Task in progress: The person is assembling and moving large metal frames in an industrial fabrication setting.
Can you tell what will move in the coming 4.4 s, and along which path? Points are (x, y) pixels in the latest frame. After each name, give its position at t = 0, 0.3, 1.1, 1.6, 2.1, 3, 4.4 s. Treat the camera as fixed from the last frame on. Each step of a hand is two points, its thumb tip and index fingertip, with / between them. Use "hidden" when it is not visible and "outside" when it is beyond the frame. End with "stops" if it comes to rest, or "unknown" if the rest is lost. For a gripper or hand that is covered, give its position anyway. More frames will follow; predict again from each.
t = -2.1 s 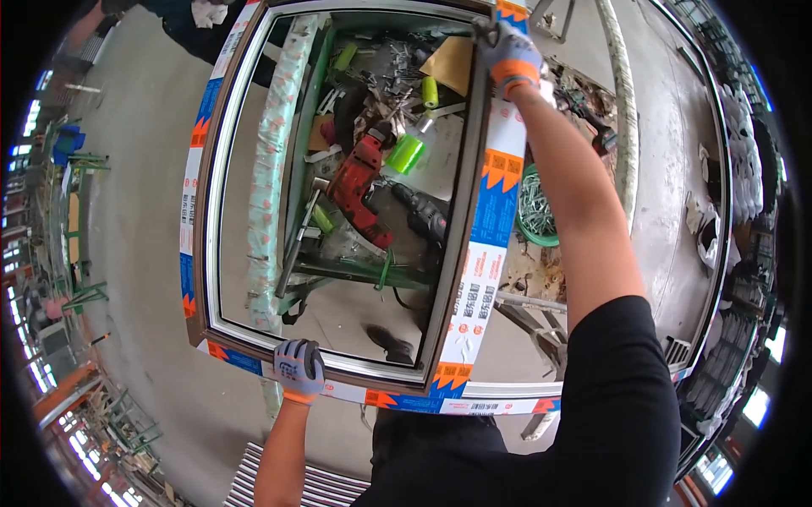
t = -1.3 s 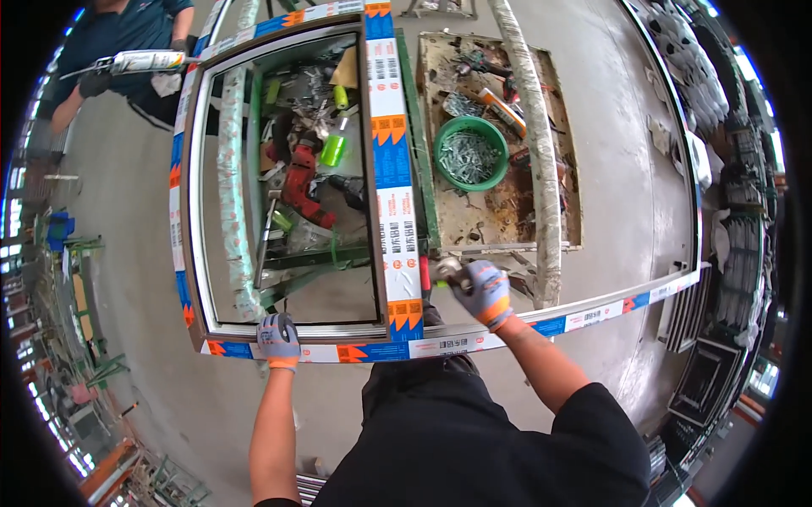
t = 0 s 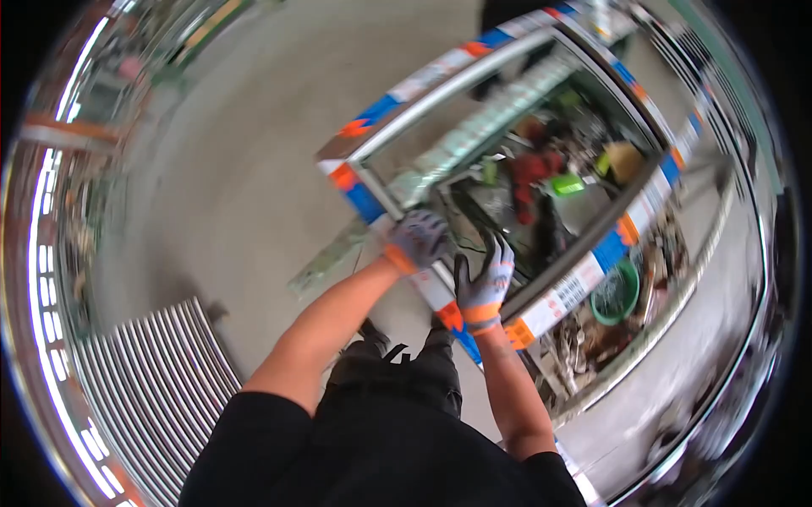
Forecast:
black corded electric drill: (548, 236) (548, 236) (548, 236) (548, 236) (548, 236) (548, 236) (529, 134)
left hand: (440, 242)/(440, 224) (338, 269)/(328, 254) (222, 324)/(221, 327) (219, 216)/(218, 217) (299, 92)/(298, 92) (458, 96)/(471, 99) (456, 100)/(468, 104)
right hand: (470, 258)/(494, 235) (412, 228)/(431, 220) (433, 231)/(442, 238) (444, 240)/(455, 248) (437, 251)/(439, 256) (510, 288)/(510, 300) (470, 164)/(490, 174)

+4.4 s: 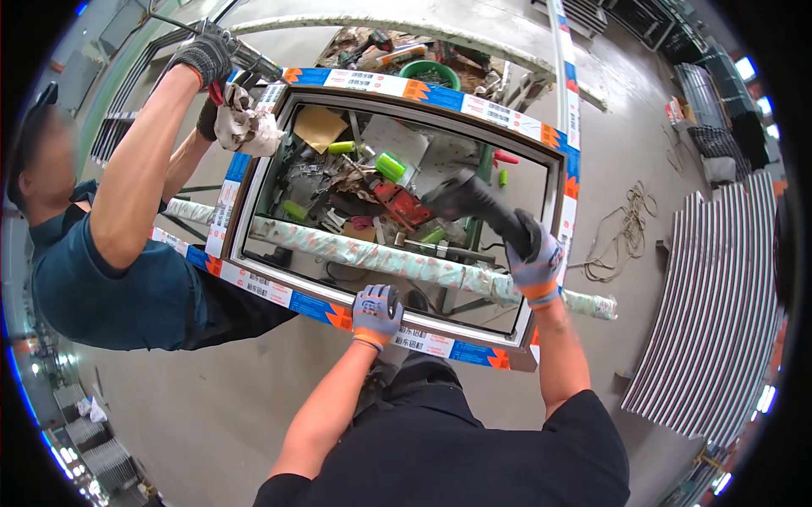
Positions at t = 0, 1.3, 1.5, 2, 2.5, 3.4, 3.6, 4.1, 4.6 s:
black corded electric drill: (472, 200) (486, 459) (492, 468) (411, 449) (410, 432) (412, 411) (415, 409) (424, 413) (418, 416)
left hand: (399, 303)/(393, 290) (421, 409)/(424, 397) (401, 416)/(397, 406) (332, 429)/(321, 418) (460, 248)/(465, 232) (465, 242)/(462, 235) (490, 244)/(476, 243) (469, 224)/(445, 209) (437, 224)/(429, 221)
right hand: (511, 237)/(520, 215) (455, 492)/(483, 459) (467, 494)/(474, 462) (398, 474)/(405, 450) (398, 457)/(419, 437) (413, 441)/(421, 411) (413, 441)/(425, 413) (419, 445)/(435, 415) (407, 444)/(429, 420)

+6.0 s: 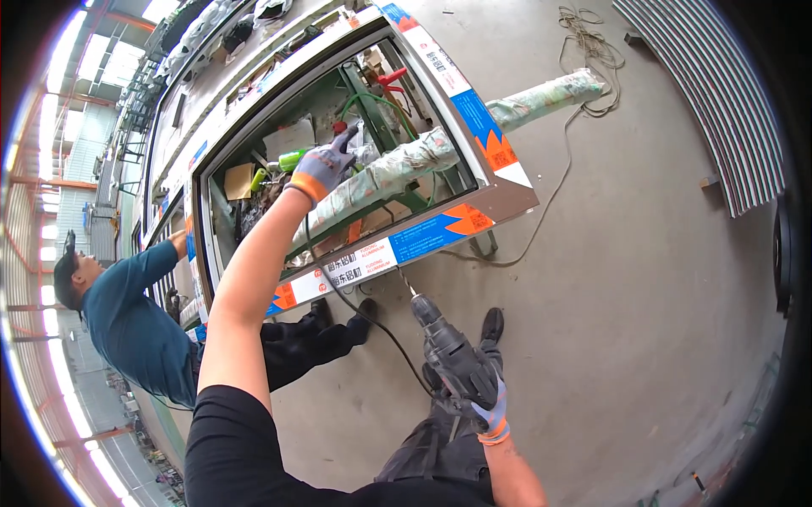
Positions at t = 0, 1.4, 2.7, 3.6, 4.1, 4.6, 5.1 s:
black corded electric drill: (453, 354) (445, 359) (451, 356) (448, 343) (447, 335) stops
left hand: (344, 161)/(354, 153) (360, 213)/(353, 211) (360, 207)/(357, 208) (361, 209)/(357, 209) (364, 210)/(359, 208) (360, 223)/(359, 217) (362, 219)/(362, 219)
right hand: (461, 398)/(479, 351) (439, 399)/(464, 360) (445, 398)/(463, 364) (445, 386)/(469, 342) (444, 380)/(467, 335) (445, 384)/(468, 340) (452, 380)/(467, 341)

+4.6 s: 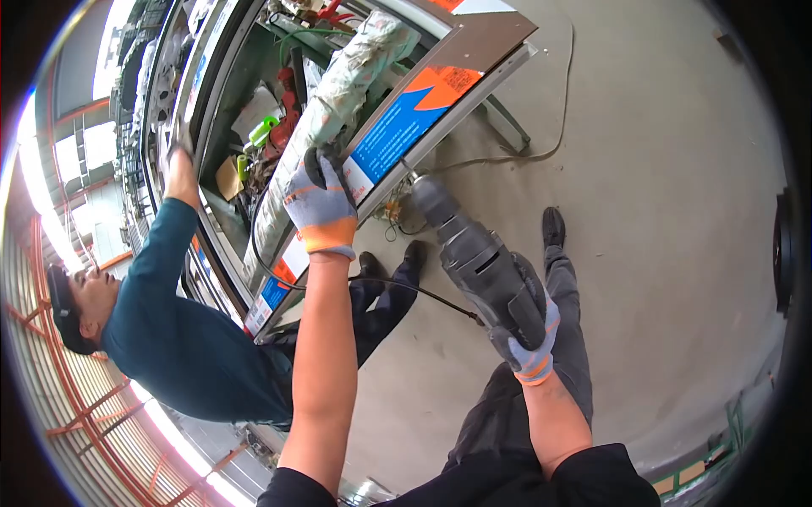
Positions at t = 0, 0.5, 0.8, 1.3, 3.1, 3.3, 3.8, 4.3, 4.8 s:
black corded electric drill: (483, 266) (485, 263) (485, 263) (480, 264) (478, 262) (473, 256) (478, 254) (476, 252) (477, 240)
right hand: (498, 333)/(516, 262) (504, 328)/(513, 265) (499, 328)/(513, 267) (495, 327)/(510, 268) (499, 317)/(513, 259) (495, 314)/(508, 254) (499, 308)/(515, 248) (500, 308)/(513, 248) (502, 296)/(508, 241)

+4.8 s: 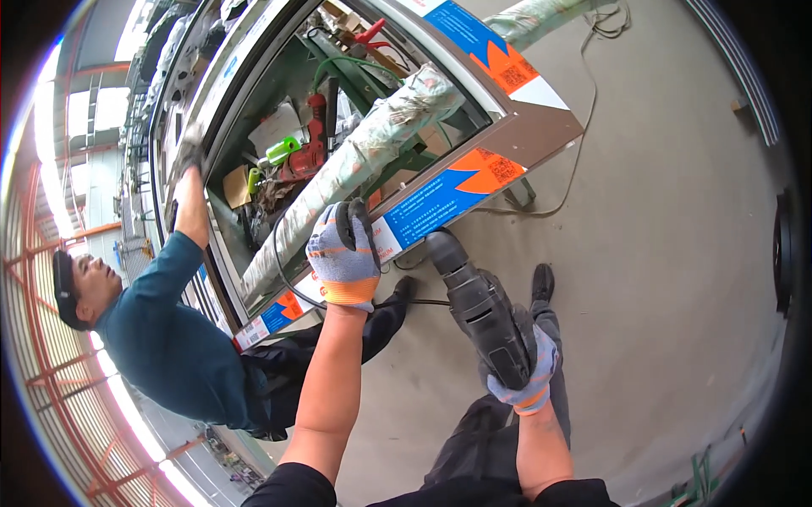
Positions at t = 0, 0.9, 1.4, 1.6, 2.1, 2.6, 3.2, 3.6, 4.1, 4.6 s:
black corded electric drill: (481, 311) (406, 396) (354, 376) (348, 378) (345, 381) (341, 378) (333, 371) (338, 373) (332, 376) (339, 375)
left hand: (355, 212)/(357, 210) (251, 322)/(246, 317) (247, 298)/(248, 293) (245, 299)/(248, 295) (245, 299)/(249, 295) (243, 300)/(247, 295) (243, 301)/(247, 296) (245, 305)/(247, 302) (250, 304)/(249, 300) (244, 307)/(250, 304)
right hand: (494, 361)/(509, 318) (415, 431)/(425, 411) (361, 408)/(360, 392) (357, 406)/(354, 394) (353, 410)/(346, 399) (349, 408)/(343, 396) (336, 404)/(339, 385) (345, 404)/(347, 386) (335, 409)/(346, 386) (339, 408)/(349, 386)

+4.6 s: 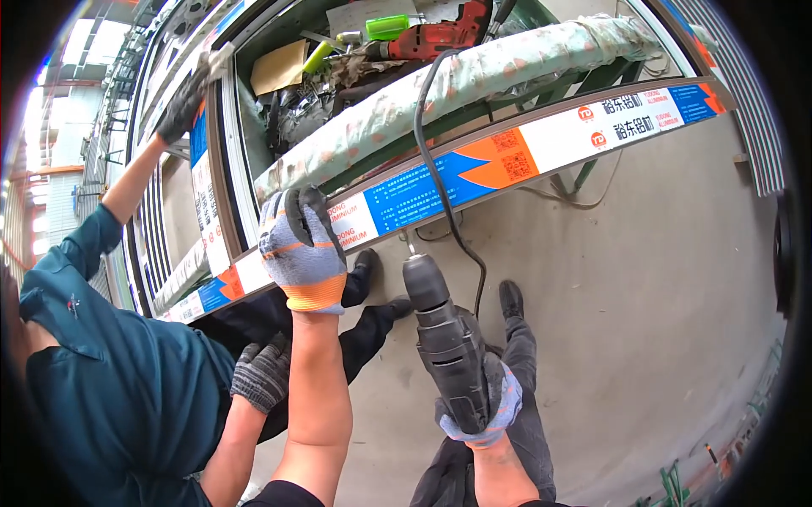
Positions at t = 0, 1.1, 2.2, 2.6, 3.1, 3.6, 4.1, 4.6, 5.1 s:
black corded electric drill: (450, 346) (448, 338) (441, 326) (452, 350) (640, 410) hidden hidden hidden hidden
left hand: (298, 193)/(302, 196) (300, 193)/(308, 198) (302, 194)/(306, 196) (309, 184)/(307, 188) (311, 180)/(298, 177) (725, 398)/(739, 366) unknown
right hand: (439, 406)/(483, 362) (446, 390)/(470, 354) (441, 378)/(477, 339) (457, 395)/(487, 370) (621, 467)/(639, 422) unknown

